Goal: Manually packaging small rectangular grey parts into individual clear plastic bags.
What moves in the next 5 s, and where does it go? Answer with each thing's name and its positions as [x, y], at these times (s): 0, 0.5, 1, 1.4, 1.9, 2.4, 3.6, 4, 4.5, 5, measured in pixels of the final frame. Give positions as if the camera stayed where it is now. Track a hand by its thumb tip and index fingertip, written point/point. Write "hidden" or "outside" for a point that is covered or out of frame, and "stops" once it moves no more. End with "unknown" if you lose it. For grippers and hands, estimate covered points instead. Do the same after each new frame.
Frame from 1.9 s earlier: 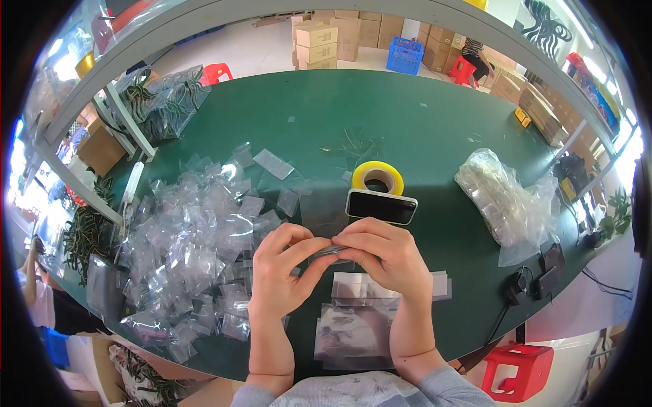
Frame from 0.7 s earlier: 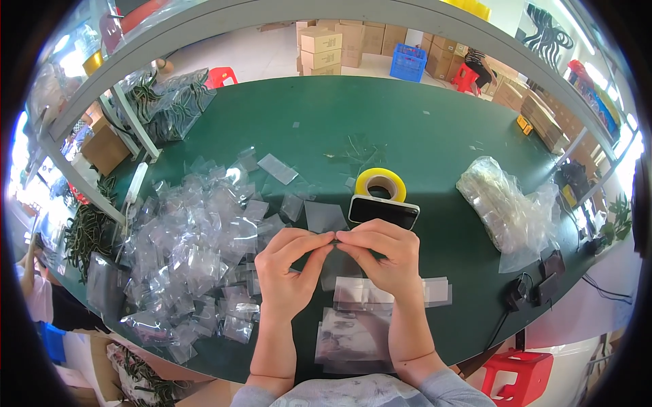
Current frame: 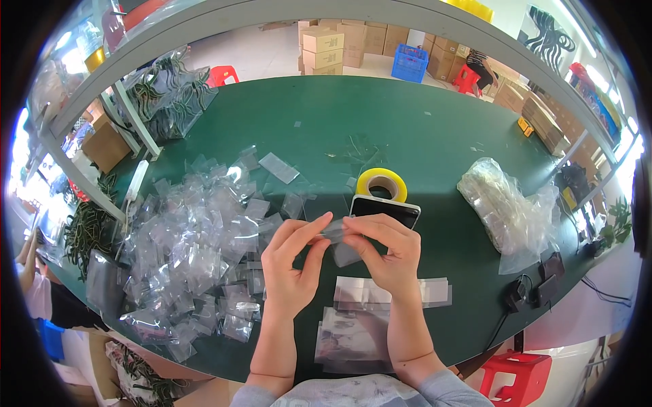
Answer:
clear plastic bag: hidden hidden [367, 314] [372, 296] [392, 247] [344, 196] [331, 219] [323, 245] [330, 248] [333, 233]
left hand: [326, 242]/[329, 216] [239, 232]/[239, 212] [263, 238]/[264, 220] [302, 251]/[306, 235] [322, 255]/[325, 237] [333, 246]/[333, 241] [316, 237]/[321, 224] [325, 284]/[327, 252] [335, 275]/[327, 250] [328, 259]/[325, 253]
right hand: [345, 242]/[345, 221] [335, 238]/[339, 215] [384, 318]/[383, 307] [388, 305]/[387, 304] [404, 264]/[407, 263] [361, 242]/[362, 239] [344, 241]/[339, 232] [352, 252]/[339, 246] [346, 265]/[342, 247] [339, 274]/[336, 254]

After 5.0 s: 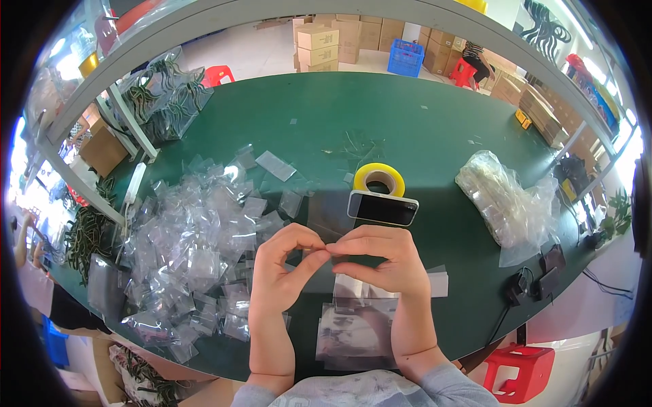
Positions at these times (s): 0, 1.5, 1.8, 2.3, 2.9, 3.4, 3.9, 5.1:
clear plastic bag: hidden hidden hidden hidden hidden [368, 311] [374, 222] [336, 236]
left hand: [326, 255]/[322, 250] [330, 257]/[331, 237] [323, 246]/[323, 236] [328, 241]/[324, 216] [195, 234]/[182, 216] [265, 233]/[264, 218] [363, 266]/[365, 252] [319, 237]/[328, 228]
right hand: [337, 271]/[333, 250] [344, 258]/[338, 237] [342, 245]/[338, 232] [338, 242]/[338, 221] [344, 243]/[337, 220] [383, 309]/[380, 301] [392, 233]/[389, 225] [353, 236]/[347, 217]

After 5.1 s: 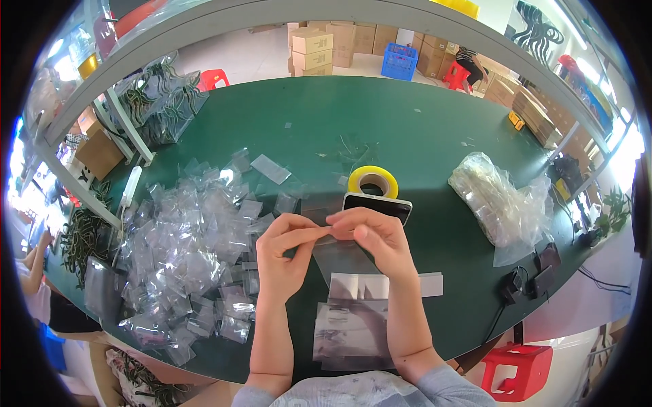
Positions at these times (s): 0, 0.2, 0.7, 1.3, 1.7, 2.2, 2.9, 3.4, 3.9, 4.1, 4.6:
clear plastic bag: [331, 236] [332, 235] [331, 239] [327, 240] [325, 220] [333, 245] [331, 238] [328, 235] [326, 229] [325, 233] hidden
left hand: [314, 238]/[323, 228] [316, 245]/[325, 231] [334, 274]/[329, 244] [322, 261]/[322, 256] [327, 260]/[322, 244] [324, 261]/[327, 252] [322, 248]/[324, 233] [321, 245]/[322, 234] [320, 249]/[319, 219] [314, 241]/[317, 228] [189, 233]/[173, 219]
right hand: [348, 236]/[341, 217] [339, 261]/[337, 232] [343, 268]/[345, 244] [337, 264]/[340, 251] [338, 263]/[337, 240] [338, 264]/[343, 255] [337, 245]/[335, 230] [340, 245]/[341, 234] [336, 245]/[335, 218] [336, 239]/[336, 224] [345, 263]/[341, 244]

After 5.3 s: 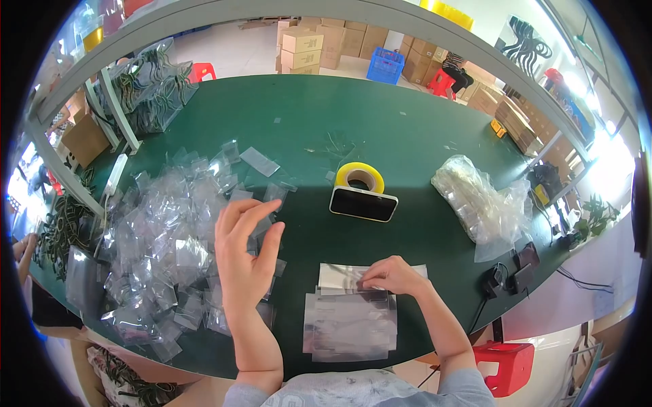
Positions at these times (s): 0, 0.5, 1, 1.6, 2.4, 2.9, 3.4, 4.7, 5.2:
clear plastic bag: [354, 289] [353, 199] [304, 167] [257, 158] [330, 211] [311, 165] [317, 222] [328, 228] [328, 209]
clear plastic bag: [354, 289] [352, 199] [308, 168] [349, 159] [306, 276] stops
left hand: [278, 225]/[276, 205] [334, 232]/[335, 228] [307, 212]/[309, 209] [287, 214]/[283, 209] [320, 229]/[317, 224] [305, 213]/[299, 197] [301, 230]/[314, 219] [329, 247]/[326, 229] [332, 251]/[330, 231]
right hand: [368, 287]/[365, 283] [367, 212]/[366, 209] [332, 206]/[332, 200] [375, 209]/[377, 205] [345, 230]/[341, 220] [330, 211]/[335, 200] [334, 237]/[328, 215] [339, 244]/[339, 227] [352, 247]/[350, 232]

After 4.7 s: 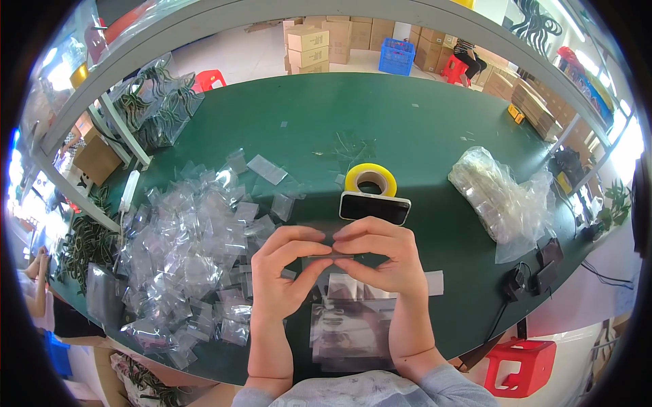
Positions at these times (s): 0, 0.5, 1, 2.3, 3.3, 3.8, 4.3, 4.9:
clear plastic bag: [326, 246] [323, 227] [326, 236] hidden hidden hidden hidden hidden
clear plastic bag: [314, 289] [314, 289] [314, 289] [327, 269] [313, 204] [301, 209] [307, 214] [327, 252]
left hand: [328, 265]/[323, 248] [330, 270]/[327, 250] [319, 247]/[319, 238] [243, 236]/[232, 215] [317, 252]/[321, 226] [268, 221]/[274, 192] [332, 277]/[327, 236] [327, 262]/[328, 242]
right hand: [339, 262]/[336, 245] [350, 267]/[346, 252] [336, 247]/[332, 235] [315, 270]/[313, 261] [331, 243]/[334, 227] [327, 240]/[326, 228] [334, 238]/[330, 229] [337, 263]/[338, 244]

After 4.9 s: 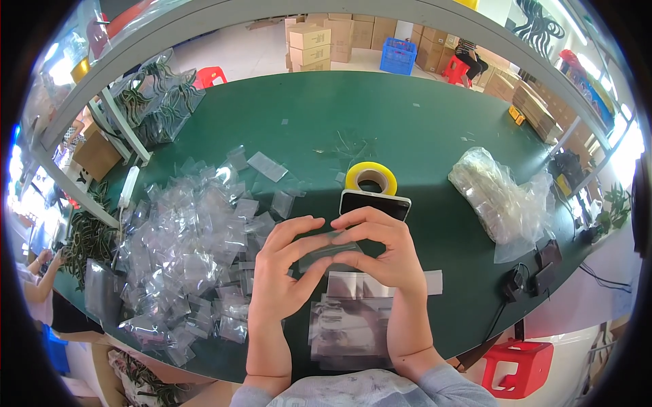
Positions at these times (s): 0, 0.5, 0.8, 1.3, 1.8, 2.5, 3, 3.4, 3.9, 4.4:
clear plastic bag: [328, 249] [310, 223] [325, 213] [318, 230] [322, 241] [315, 225] [322, 223] [323, 226] [322, 231] hidden
left hand: [328, 260]/[329, 239] [317, 254]/[315, 240] [325, 261]/[317, 236] [329, 262]/[322, 243] [321, 263]/[324, 249] [314, 239]/[313, 234] [319, 250]/[318, 228] [318, 251]/[311, 214] [312, 245]/[314, 239] [211, 236]/[198, 216]
right hand: [338, 261]/[339, 241] [335, 261]/[330, 235] [340, 253]/[333, 227] [341, 255]/[335, 243] [350, 261]/[343, 250] [332, 241]/[328, 231] [339, 247]/[334, 224] [336, 249]/[329, 215] [336, 245]/[334, 238] [360, 287]/[354, 272]

